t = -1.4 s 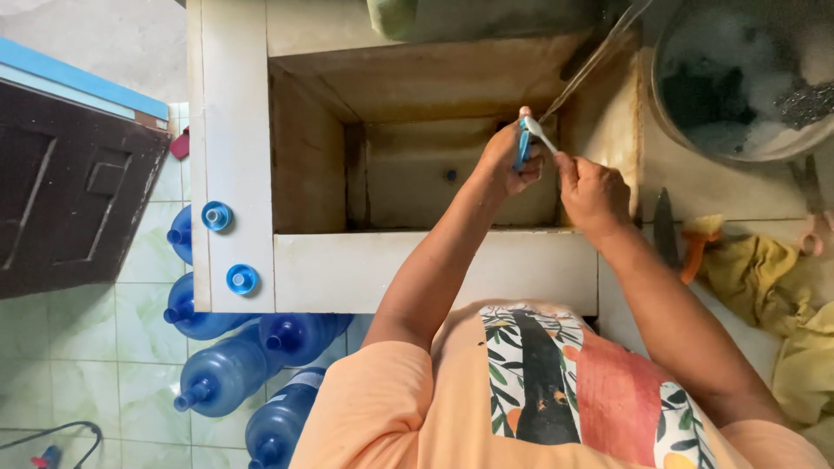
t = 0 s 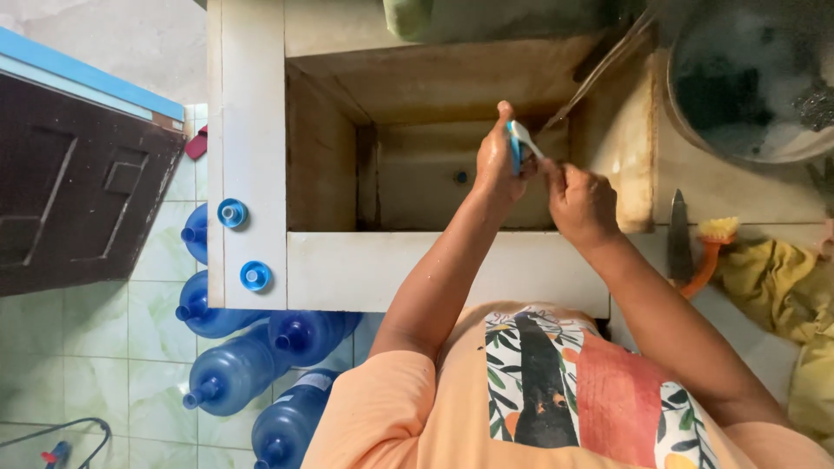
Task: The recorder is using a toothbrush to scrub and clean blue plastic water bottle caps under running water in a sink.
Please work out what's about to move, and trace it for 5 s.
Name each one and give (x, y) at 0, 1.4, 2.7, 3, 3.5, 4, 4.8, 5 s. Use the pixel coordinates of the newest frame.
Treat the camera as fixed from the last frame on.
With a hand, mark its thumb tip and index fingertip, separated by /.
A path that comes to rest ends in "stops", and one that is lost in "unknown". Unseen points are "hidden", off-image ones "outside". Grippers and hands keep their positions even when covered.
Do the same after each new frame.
white and green toothbrush: (537, 152) (531, 164) (533, 179) (538, 138) (500, 192) (525, 187) (543, 167) (532, 179)
blue plastic bottle cap: (515, 149) (503, 162) (497, 146) (503, 158) (499, 160) (502, 152) (509, 166) (504, 154)
left hand: (502, 102)/(512, 140) (487, 105)/(513, 140) (473, 97)/(495, 134) (482, 112)/(509, 139) (484, 115)/(495, 151) (495, 108)/(505, 145) (505, 115)/(512, 151) (491, 113)/(509, 140)
right hand: (545, 162)/(557, 183) (542, 169)/(555, 184) (541, 183)/(557, 193) (543, 151)/(555, 171) (514, 190)/(515, 184) (534, 188)/(554, 201) (551, 173)/(571, 193) (540, 185)/(566, 203)

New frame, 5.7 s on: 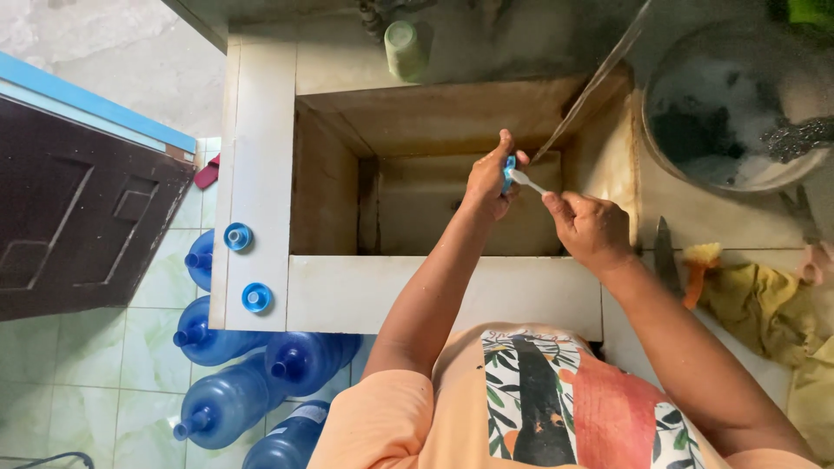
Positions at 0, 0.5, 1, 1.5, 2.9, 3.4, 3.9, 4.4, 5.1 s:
white and green toothbrush: (538, 189) (570, 144) (554, 150) (525, 121) (537, 179) (543, 178) (546, 174) (558, 165) (539, 191)
blue plastic bottle cap: (508, 175) (549, 140) (547, 163) (519, 160) (527, 154) (525, 152) (520, 155) (530, 152) (530, 156)
left hand: (504, 131)/(520, 161) (546, 114)/(554, 133) (524, 131)/(545, 148) (512, 126)/(529, 144) (511, 139)/(524, 136) (514, 145)/(526, 134) (518, 146)/(528, 137) (518, 137)/(534, 136) (507, 126)/(530, 136)
right hand: (548, 192)/(565, 212) (574, 161)/(580, 171) (561, 160)/(573, 183) (530, 133)/(527, 145) (548, 194)/(553, 198) (553, 191)/(558, 202) (555, 187)/(561, 196) (568, 179)/(570, 190) (548, 203)/(556, 214)

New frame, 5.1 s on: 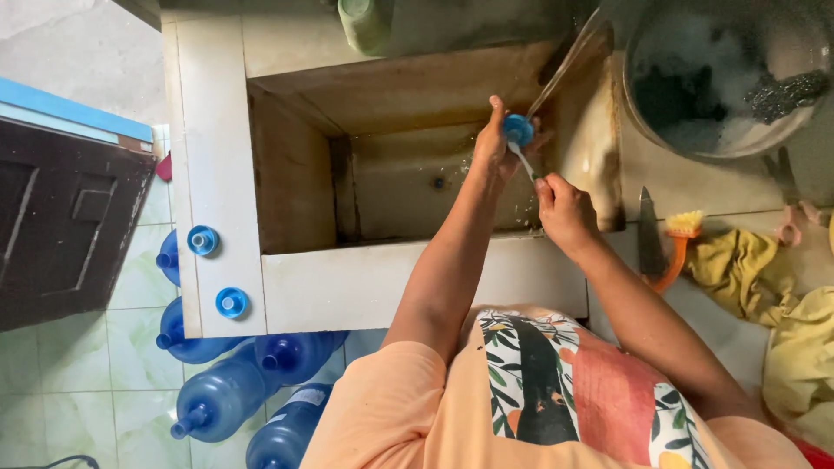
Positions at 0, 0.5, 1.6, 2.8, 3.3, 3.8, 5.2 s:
white and green toothbrush: (528, 168) (536, 149) (523, 149) (550, 154) (715, 82) (712, 103) (712, 103)
blue plastic bottle cap: (517, 130) hidden (502, 150) (515, 140) (544, 135) (508, 105) (524, 132)
left hand: (492, 99)/(516, 109) (520, 114)/(518, 151) (490, 117)/(509, 131) (487, 118)/(528, 119) (545, 111)/(557, 114) (515, 101)/(518, 78) (509, 130)/(511, 121)
right hand: (538, 180)/(546, 191) (558, 151)/(553, 141) (532, 155)/(541, 165) (564, 164)/(571, 169) (719, 114)/(728, 70) (537, 75)/(504, 88) (528, 135)/(517, 115)

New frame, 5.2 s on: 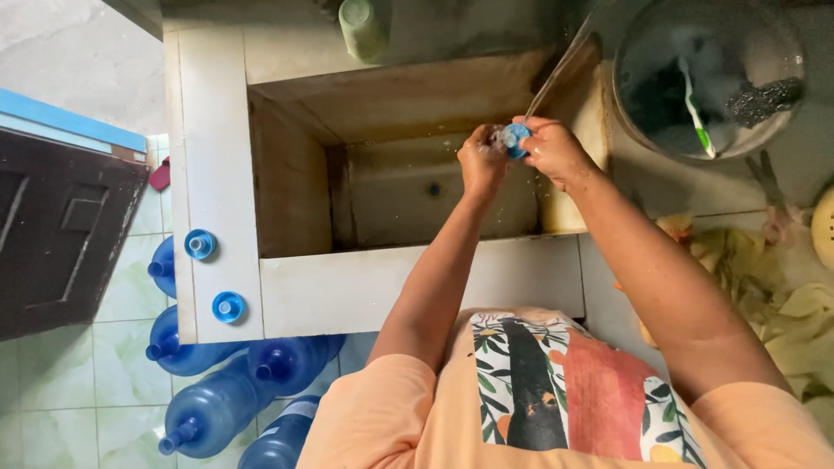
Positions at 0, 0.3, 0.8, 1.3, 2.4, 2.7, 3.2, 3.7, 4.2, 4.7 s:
blue plastic bottle cap: (515, 141) (518, 149) (516, 143) (514, 138) (511, 147) (518, 156) (494, 151) (514, 148) stops
left hand: (500, 138)/(502, 129) (504, 135)/(516, 147) (489, 132)/(498, 117) (492, 130)/(498, 121) (478, 123)/(517, 121) (506, 135)/(523, 145) (496, 155)/(489, 134) (511, 160)/(506, 139) (493, 134)/(512, 135) (510, 144)/(504, 136)
right hand: (519, 143)/(508, 123) (530, 144)/(520, 121) (495, 123)/(491, 105) (521, 113)/(509, 116) (514, 146)/(507, 134) (522, 148)/(511, 144) (506, 154)/(503, 139) (522, 142)/(518, 135) (514, 156)/(514, 132) (509, 154)/(505, 141)

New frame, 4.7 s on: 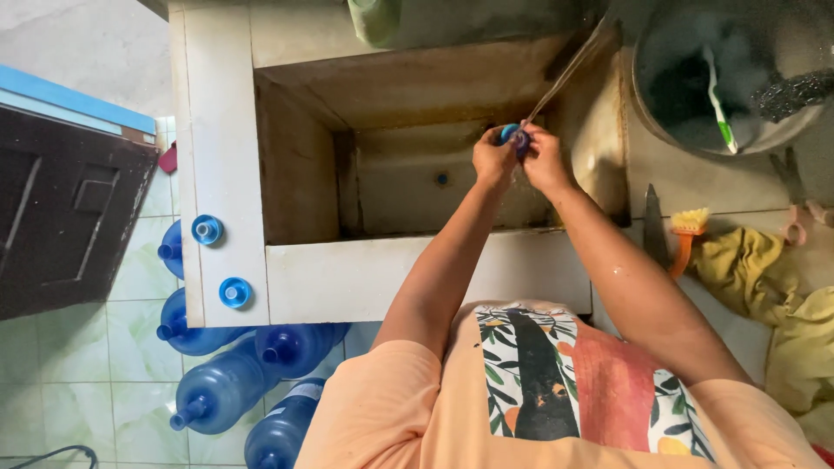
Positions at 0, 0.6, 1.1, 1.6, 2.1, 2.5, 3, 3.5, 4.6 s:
blue plastic bottle cap: (513, 138) (516, 141) (514, 135) (511, 129) (537, 132) (538, 134) (707, 242) outside outside
left hand: (516, 136)/(510, 128) (513, 151)/(511, 135) (529, 126)/(525, 117) (516, 132)/(504, 108) (512, 109)/(523, 109) (521, 137)/(539, 131) (603, 192)/(626, 191) outside outside
right hand: (515, 146)/(511, 132) (521, 128)/(513, 122) (529, 108)/(519, 104) (524, 95)/(494, 109) (542, 102)/(519, 112) (539, 136)/(545, 131) (624, 219)/(634, 198) outside outside

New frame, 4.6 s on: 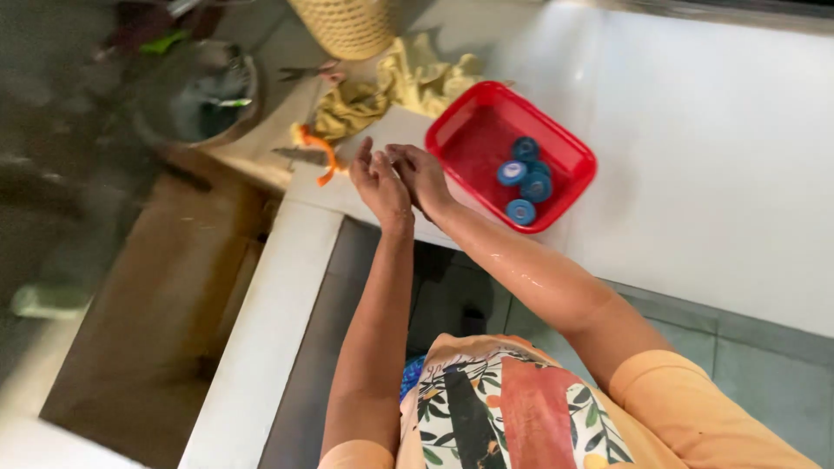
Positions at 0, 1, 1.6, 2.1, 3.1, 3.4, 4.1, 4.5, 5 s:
white and green toothbrush: (227, 103) (227, 103) (227, 103) (227, 103) (209, 219) (181, 387) (159, 381) (263, 171) (162, 408)
blue plastic bottle cap: outside outside outside (68, 461) (175, 300) (172, 352) (146, 374) (174, 358) (173, 372)
left hand: (378, 153)/(369, 141) (113, 446)/(97, 437) outside (77, 452)/(79, 447) (149, 285)/(181, 260) (134, 347)/(168, 311) (112, 374)/(144, 328) (127, 353)/(169, 315) (117, 340)/(164, 339)
right hand: (392, 157)/(389, 150) (128, 431)/(126, 433) outside (106, 397)/(93, 399) (252, 220)/(234, 214) (232, 348)/(200, 351) (229, 346)/(194, 352) (298, 179)/(281, 172) (220, 365)/(198, 363)

